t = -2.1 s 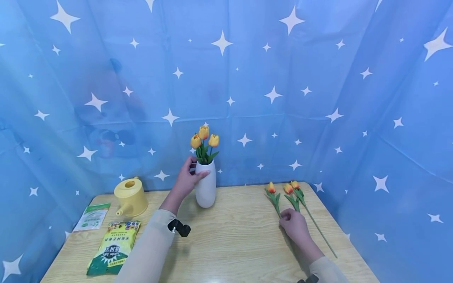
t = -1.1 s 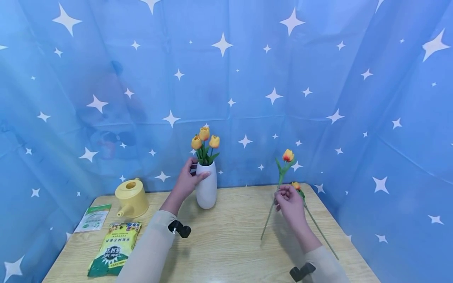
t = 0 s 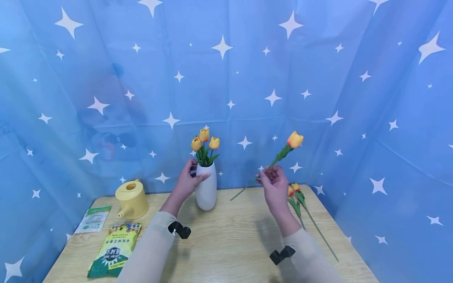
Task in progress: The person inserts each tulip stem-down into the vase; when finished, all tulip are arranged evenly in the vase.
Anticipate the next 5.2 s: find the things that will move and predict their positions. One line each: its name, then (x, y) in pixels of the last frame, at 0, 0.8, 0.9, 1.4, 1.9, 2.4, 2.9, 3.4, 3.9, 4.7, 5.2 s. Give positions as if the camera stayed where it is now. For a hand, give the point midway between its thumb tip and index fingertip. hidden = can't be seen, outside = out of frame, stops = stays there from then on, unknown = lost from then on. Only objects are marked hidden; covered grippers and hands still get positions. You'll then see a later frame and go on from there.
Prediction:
yellow-orange artificial tulip: (280, 156) (276, 136) (272, 135) (254, 129) (234, 135) (223, 141) (218, 153) (212, 154) stops
right hand: (268, 172) (258, 146) (254, 142) (241, 138) (228, 145) (221, 153) (216, 160) (218, 160) (226, 160) (259, 177) (282, 191)

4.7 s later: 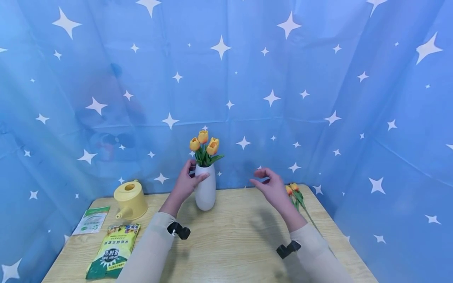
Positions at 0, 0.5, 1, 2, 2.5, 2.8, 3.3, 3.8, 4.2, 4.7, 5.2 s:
yellow-orange artificial tulip: (290, 193) (290, 193) (290, 193) (290, 193) (289, 204) (285, 200) (278, 191) (274, 171) (270, 164) (266, 149) (254, 136)
right hand: (258, 177) (281, 191) (296, 198) (305, 216) (305, 219) (301, 215) (294, 206) (284, 189) (275, 179) (261, 164) (244, 152)

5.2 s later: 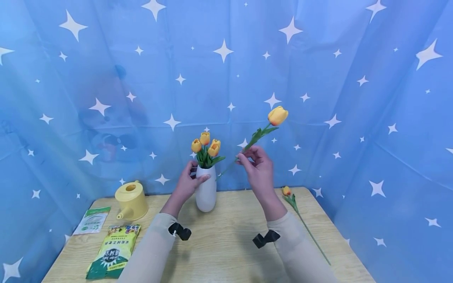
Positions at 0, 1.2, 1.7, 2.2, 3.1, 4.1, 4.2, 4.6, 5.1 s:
yellow-orange artificial tulip: (256, 138) (210, 147) (197, 153) (200, 156) (202, 156) (205, 158) stops
right hand: (246, 153) (213, 158) (206, 164) (206, 164) (208, 164) (249, 177) (257, 180) (286, 193) (304, 208)

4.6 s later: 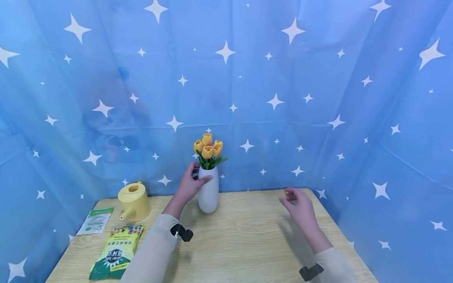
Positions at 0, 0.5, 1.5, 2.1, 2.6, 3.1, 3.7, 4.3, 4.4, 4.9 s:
yellow-orange artificial tulip: (296, 207) (296, 207) (297, 206) (290, 201) (289, 183) (284, 171) (291, 170) (289, 163) (289, 161) (282, 149)
right hand: (288, 195) (307, 210) (309, 219) (305, 217) (301, 202) (294, 194) (279, 182) (274, 171) (273, 169) (262, 156)

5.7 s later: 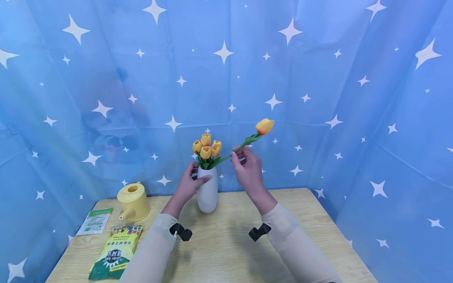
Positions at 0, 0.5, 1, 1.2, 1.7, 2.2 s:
yellow-orange artificial tulip: (246, 142) (224, 152) (215, 157) (215, 157) (213, 160) (212, 161)
right hand: (237, 153) (220, 164) (217, 165) (216, 165) (215, 167) (214, 171)

